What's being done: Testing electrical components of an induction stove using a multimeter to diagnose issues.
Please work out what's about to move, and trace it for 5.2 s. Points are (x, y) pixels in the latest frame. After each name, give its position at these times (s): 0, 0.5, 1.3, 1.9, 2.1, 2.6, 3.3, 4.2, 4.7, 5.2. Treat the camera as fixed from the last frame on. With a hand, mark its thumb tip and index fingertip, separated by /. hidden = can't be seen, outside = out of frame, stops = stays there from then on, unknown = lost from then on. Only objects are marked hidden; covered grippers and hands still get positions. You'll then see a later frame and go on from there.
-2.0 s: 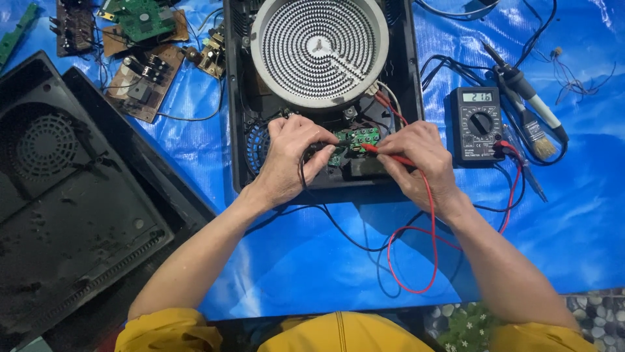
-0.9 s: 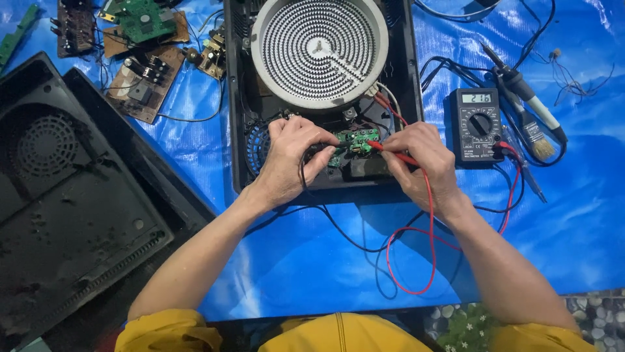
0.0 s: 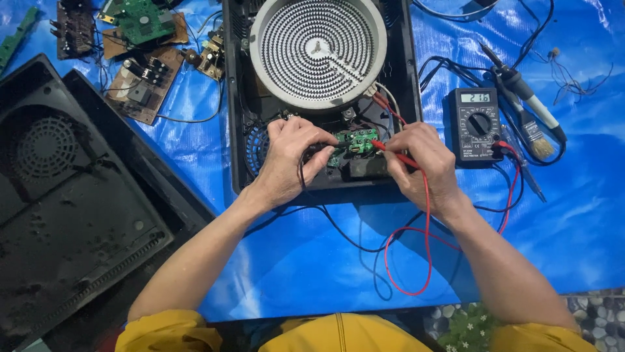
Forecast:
red multimeter probe: (394, 154) (390, 153) (382, 148) (379, 146) (379, 147) (372, 152) (383, 148) stops
right hand: (385, 149)/(386, 151) (381, 148)/(380, 149) (379, 151)/(374, 144) (378, 150)/(372, 142) (379, 148)/(373, 140) (370, 155)/(366, 150) (381, 150)/(376, 149) stops

